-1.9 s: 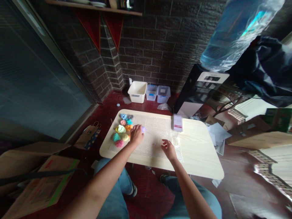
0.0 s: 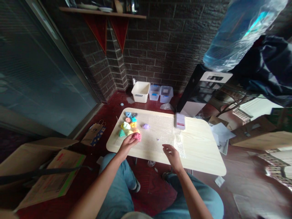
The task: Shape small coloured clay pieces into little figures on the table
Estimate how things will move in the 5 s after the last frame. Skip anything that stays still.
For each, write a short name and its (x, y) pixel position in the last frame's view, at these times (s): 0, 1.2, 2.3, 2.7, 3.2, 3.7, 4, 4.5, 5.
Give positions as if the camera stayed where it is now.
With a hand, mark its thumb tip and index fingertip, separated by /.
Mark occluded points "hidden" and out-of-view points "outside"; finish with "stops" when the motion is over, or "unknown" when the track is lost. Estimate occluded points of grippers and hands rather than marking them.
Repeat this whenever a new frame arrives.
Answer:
large pink clay lump: (137, 137) (155, 143) (157, 146) (158, 151) (158, 153) (159, 157) (158, 160) (157, 160) (155, 155)
left hand: (138, 139)/(138, 134) (157, 151)/(156, 135) (158, 156)/(158, 137) (159, 159)/(160, 140) (161, 163)/(162, 143) (162, 167)/(162, 152) (159, 164)/(163, 155) (151, 151)/(159, 155) (157, 151)/(158, 149)
right hand: (164, 147)/(162, 146) (161, 144)/(160, 141) (165, 149)/(164, 143) (163, 152)/(159, 146) (164, 154)/(161, 150) (164, 155)/(163, 155) (164, 155)/(163, 158) (164, 151)/(162, 153) (162, 146)/(159, 147)

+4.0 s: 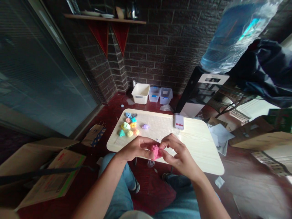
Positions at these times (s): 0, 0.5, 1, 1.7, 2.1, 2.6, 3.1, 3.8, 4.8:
large pink clay lump: (156, 152) (154, 153) (154, 150) (134, 135) (130, 138) (129, 140) (127, 144) stops
left hand: (156, 157)/(161, 150) (150, 146)/(157, 151) (155, 147)/(156, 146) (137, 137)/(136, 132) (129, 138)/(130, 137) (130, 139)/(130, 137) (155, 128)/(167, 129) (155, 132)/(167, 124) (157, 133)/(172, 127)
right hand: (162, 150)/(160, 152) (161, 146)/(160, 148) (160, 143)/(157, 143) (167, 135)/(166, 135) (168, 135)/(169, 132) (170, 136)/(172, 130) (155, 145)/(153, 139) (153, 137)/(158, 119) (150, 143)/(156, 123)

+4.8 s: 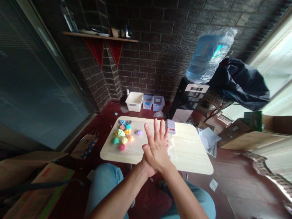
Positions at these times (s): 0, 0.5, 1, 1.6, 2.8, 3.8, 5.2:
left hand: (148, 135)/(162, 130) (149, 132)/(162, 125) (139, 141)/(147, 127) (150, 138)/(159, 130) (148, 135)/(158, 128) (146, 137)/(153, 128) (150, 136)/(160, 129)
right hand: (143, 144)/(147, 126) (144, 139)/(147, 123) (140, 150)/(141, 131) (145, 143)/(148, 126) (144, 145)/(145, 128) (141, 151)/(141, 133) (145, 148)/(147, 131)

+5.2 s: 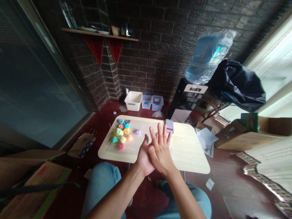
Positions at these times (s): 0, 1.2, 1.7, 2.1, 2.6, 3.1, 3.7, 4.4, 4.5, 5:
small pink clay piece: hidden hidden hidden hidden hidden hidden (148, 150) (144, 149) (144, 149) (156, 147)
left hand: (150, 135)/(160, 127) (146, 136)/(157, 129) (144, 138)/(153, 129) (145, 135)/(154, 127) (141, 139)/(146, 129) (145, 137)/(155, 129) (147, 135)/(158, 133) (143, 133)/(158, 131) (144, 133)/(158, 132) (150, 139)/(154, 140)
right hand: (144, 146)/(147, 129) (141, 147)/(144, 129) (139, 149)/(143, 131) (139, 150)/(142, 130) (131, 159)/(135, 135) (142, 146)/(141, 130) (160, 135)/(156, 132) (146, 152)/(142, 144) (146, 151)/(142, 144) (157, 149)/(154, 144)

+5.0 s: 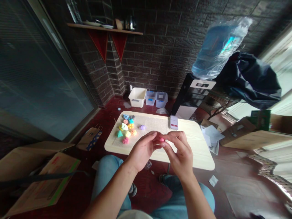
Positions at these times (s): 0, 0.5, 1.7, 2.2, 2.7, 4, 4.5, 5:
small pink clay piece: (162, 140) (168, 133) hidden hidden hidden hidden (155, 136) (155, 136)
large lavender clay lump: (142, 127) (142, 127) (142, 127) (142, 127) (142, 127) (150, 128) (152, 132) (153, 133)
left hand: (156, 132)/(160, 134) (148, 130)/(151, 132) (141, 146)/(140, 146) (141, 146)/(140, 147) (140, 147)/(140, 148) (149, 131)/(151, 126) (152, 135)/(154, 129) (153, 135)/(158, 130)
right hand: (163, 142)/(160, 138) (167, 136)/(166, 134) (155, 140)/(157, 137) (155, 140)/(157, 138) (154, 138)/(156, 138) (156, 129)/(156, 131) (156, 131)/(155, 132) (157, 131)/(157, 134)

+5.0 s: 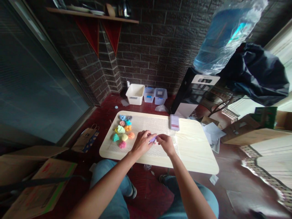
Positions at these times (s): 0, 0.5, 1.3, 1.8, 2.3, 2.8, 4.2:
large lavender clay lump: (152, 139) (147, 136) (140, 137) stops
small lavender clay piece: hidden (161, 135) (155, 146) (150, 157) hidden hidden hidden
left hand: (152, 141)/(157, 135) (147, 137)/(149, 135) (149, 131)/(161, 133) (148, 139)/(161, 137) (145, 147)/(156, 136) (141, 151)/(151, 139) (148, 148)/(160, 136)
right hand: (157, 137)/(156, 139) (161, 135)/(159, 137) (154, 147)/(152, 145) (157, 153)/(151, 144) (144, 167)/(143, 140) (134, 179)/(136, 148) (142, 167)/(145, 142)

